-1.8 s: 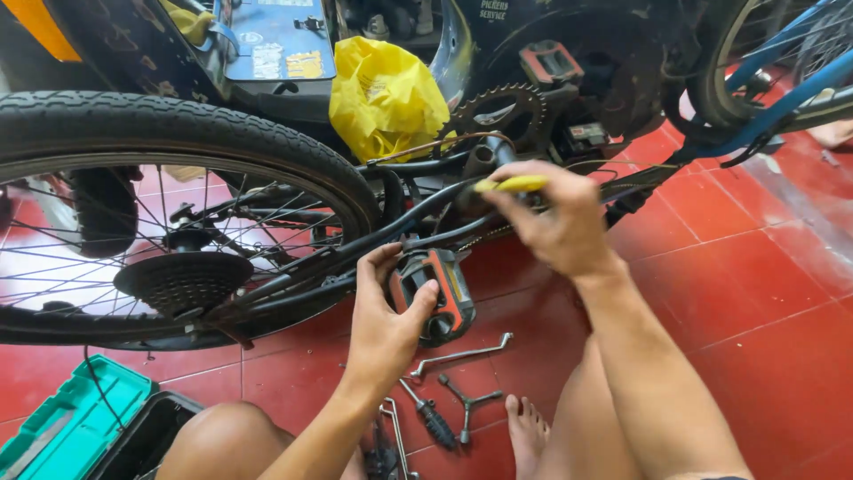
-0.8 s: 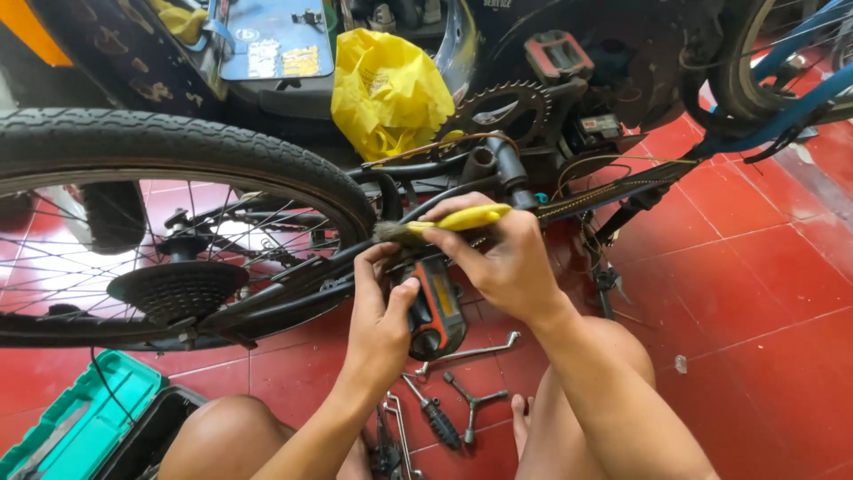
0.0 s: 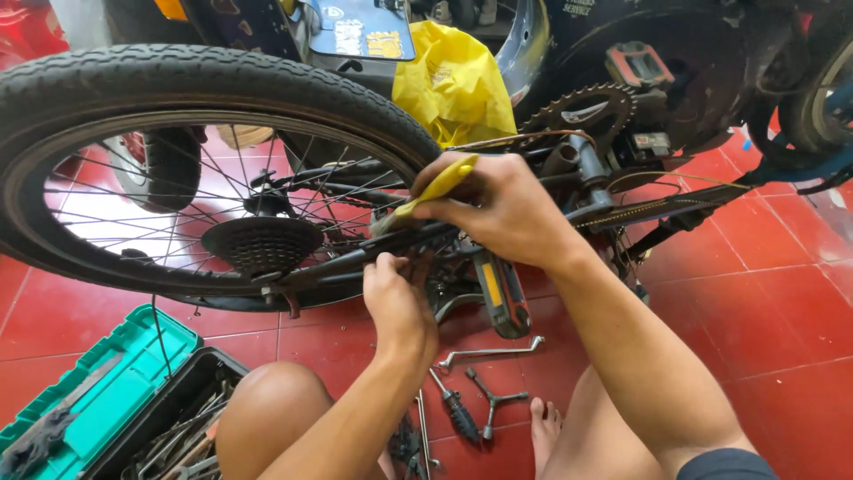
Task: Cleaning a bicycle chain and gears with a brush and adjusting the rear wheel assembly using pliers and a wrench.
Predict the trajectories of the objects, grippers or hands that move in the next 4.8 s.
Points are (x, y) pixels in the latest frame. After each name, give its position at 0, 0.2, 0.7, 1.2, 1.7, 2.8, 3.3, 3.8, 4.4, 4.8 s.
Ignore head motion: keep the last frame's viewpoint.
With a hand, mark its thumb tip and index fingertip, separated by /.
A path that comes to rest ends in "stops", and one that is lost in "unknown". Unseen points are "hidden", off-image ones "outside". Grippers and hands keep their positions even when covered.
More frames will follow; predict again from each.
yellow-handled brush: (429, 193) (476, 164) (225, 260) (270, 242) (272, 242) (605, 152) (654, 155) (641, 161) (669, 140) (691, 138)
left hand: (403, 255)/(393, 258) (412, 244)/(398, 250) (392, 231)/(372, 231) (383, 229)/(369, 239) (395, 228)/(384, 244) (401, 238)/(426, 232) (490, 231)/(506, 228) (445, 219)/(482, 222) (442, 219)/(448, 219) (442, 219)/(456, 221)
right hand: (412, 213)/(406, 191) (462, 186)/(458, 170) (226, 292)/(236, 268) (279, 267)/(285, 241) (259, 273)/(275, 253) (586, 154)/(593, 147) (642, 145)/(646, 149) (627, 152)/(631, 152) (651, 140)/(647, 138) (674, 139)/(671, 134)

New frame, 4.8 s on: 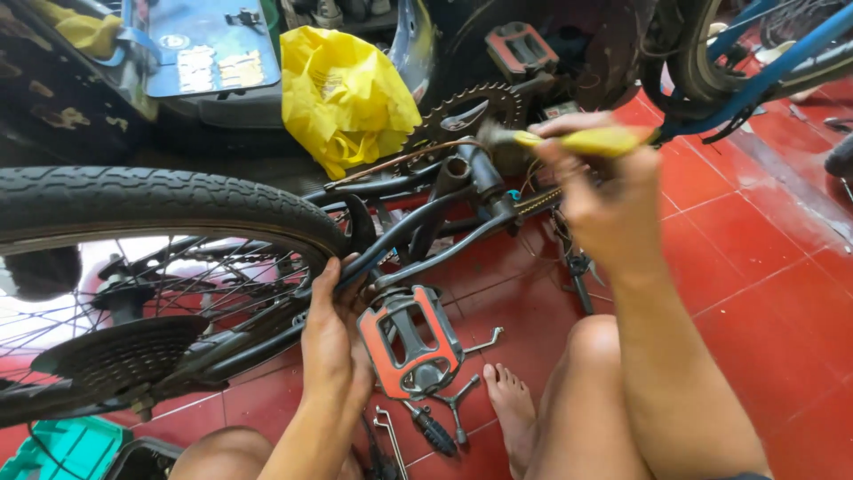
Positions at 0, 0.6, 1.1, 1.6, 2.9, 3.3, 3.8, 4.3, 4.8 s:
yellow-handled brush: (562, 140) (520, 189) (470, 206) (307, 267) (200, 427) (235, 414) (377, 343) (372, 294) (449, 307)
left hand: (333, 264)/(354, 259) (333, 262)/(351, 256) (330, 262)/(358, 253) (303, 296)/(337, 247) (372, 288)/(381, 275) (445, 319)/(446, 321) (470, 408)/(471, 397) (453, 415)/(452, 387) (452, 377)/(417, 343)
right hand: (546, 143)/(542, 138) (508, 192)/(508, 182) (458, 209)/(461, 194) (290, 298)/(300, 280) (207, 429)/(175, 433) (241, 443)/(217, 441) (367, 366)/(357, 348) (406, 333)/(396, 326) (451, 319)/(442, 313)

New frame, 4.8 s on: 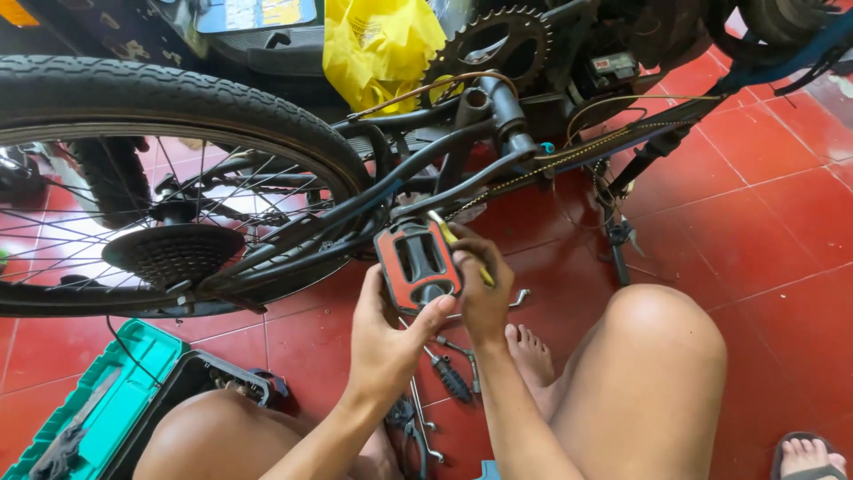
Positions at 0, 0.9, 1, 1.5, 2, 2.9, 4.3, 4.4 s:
yellow-handled brush: (460, 245) (435, 275) (422, 252) (395, 261) (383, 262) (290, 344) (500, 238) (518, 237)
orange and black pedal with crank: (417, 264) (609, 117) stops
left hand: (449, 298)/(422, 270) (501, 169)/(532, 118) (406, 182)/(413, 146) (284, 239)/(287, 207) (315, 227)/(318, 198) (347, 222)/(348, 192) (363, 212)/(358, 195) (365, 211)/(359, 195)
right hand: (462, 257)/(453, 251) (414, 264)/(418, 257) (413, 260)/(412, 257) (391, 261)/(388, 257) (369, 265)/(361, 254) (284, 358)/(266, 372) (497, 247)/(492, 237) (501, 244)/(497, 235)

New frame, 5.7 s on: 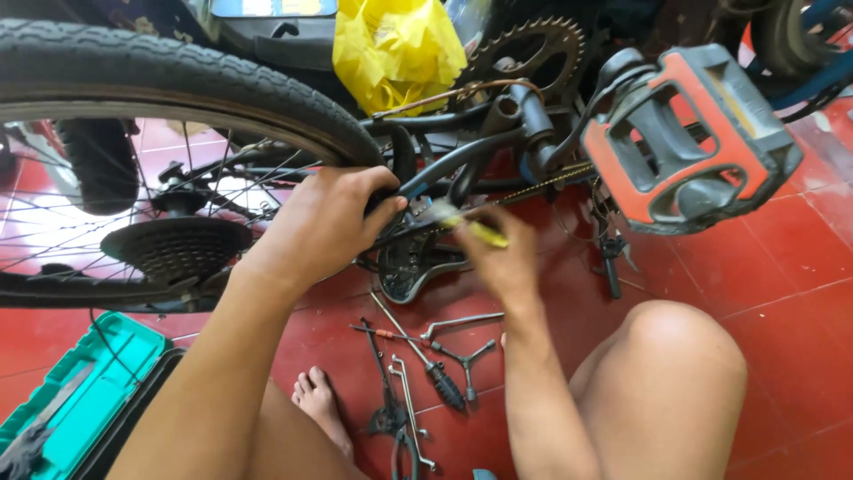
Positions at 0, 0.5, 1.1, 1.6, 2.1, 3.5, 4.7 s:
yellow-handled brush: (467, 224) (327, 317) (462, 242) (440, 229) (428, 244) (450, 208) (448, 237)
left hand: (393, 203)/(395, 193) (397, 206)/(401, 191) (380, 217)/(388, 187) (398, 217)/(399, 164) (397, 213)/(398, 171) (398, 210)/(399, 162) (397, 211)/(398, 164)
right hand: (458, 228)/(461, 216) (296, 321)/(308, 299) (461, 243)/(455, 239) (425, 233)/(431, 208) (403, 253)/(406, 242) (449, 199)/(438, 193) (463, 239)/(450, 237)

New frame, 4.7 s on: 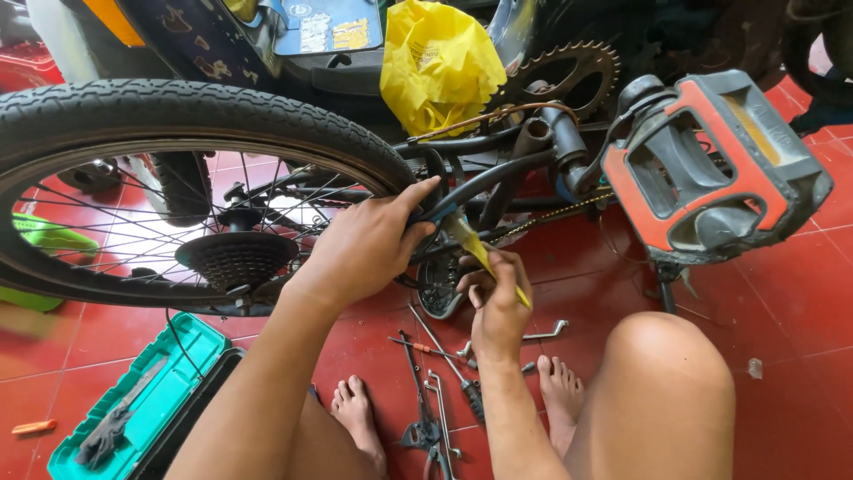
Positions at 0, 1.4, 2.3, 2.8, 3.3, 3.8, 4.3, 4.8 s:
yellow-handled brush: (480, 253) (483, 165) (507, 219) (528, 217) (518, 225) (541, 224) (460, 302) (499, 249)
left hand: (427, 228)/(431, 182) (423, 225)/(442, 197) (424, 227)/(432, 186) (426, 225)/(441, 176) (425, 223)/(444, 179) (431, 220)/(448, 193) (424, 190)/(443, 170) (355, 177)/(358, 215)
right hand: (495, 255)/(482, 253) (470, 142)/(475, 171) (486, 230)/(481, 231) (503, 201)/(498, 204) (541, 201)/(521, 219) (521, 242)/(520, 228) (451, 310)/(442, 321) (493, 276)/(476, 259)

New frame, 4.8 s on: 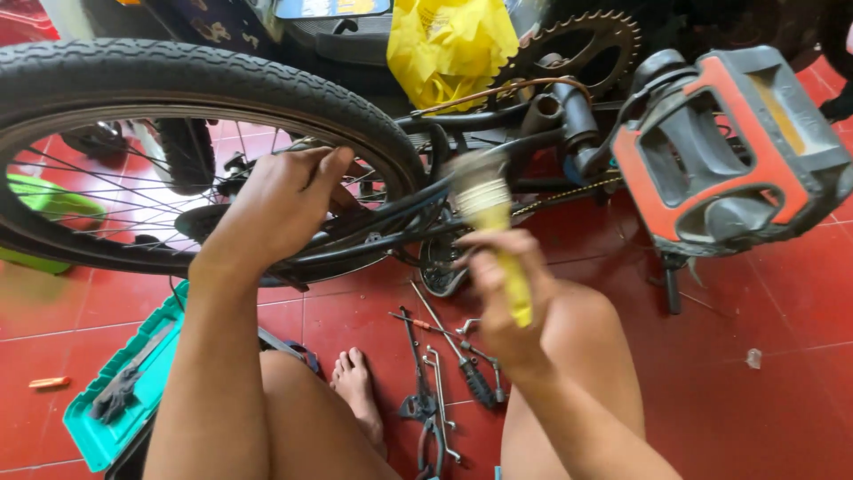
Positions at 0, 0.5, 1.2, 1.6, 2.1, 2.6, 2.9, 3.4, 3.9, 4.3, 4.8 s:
yellow-handled brush: (493, 233) (394, 289) (320, 319) (315, 316) (337, 259) (344, 267) (356, 255) (358, 252) (368, 266) (414, 256) (510, 229)
left hand: (349, 151)/(352, 191) (346, 156)/(354, 178) (349, 160)/(356, 183) (351, 162)/(361, 178) (353, 165)/(362, 179) (356, 164)/(361, 179) (357, 176)/(361, 186) (327, 204)/(322, 204) (285, 201)/(293, 200) (351, 205)/(320, 200) (427, 206)/(421, 182)
right hand: (486, 260)/(469, 242) (394, 315)/(376, 310) (318, 333)/(305, 336) (308, 328)/(290, 325) (357, 254)/(335, 250) (337, 274)/(320, 255) (345, 263)/(335, 245) (350, 259)/(341, 237) (369, 274)/(355, 257) (418, 258)/(404, 260) (510, 229)/(503, 223)

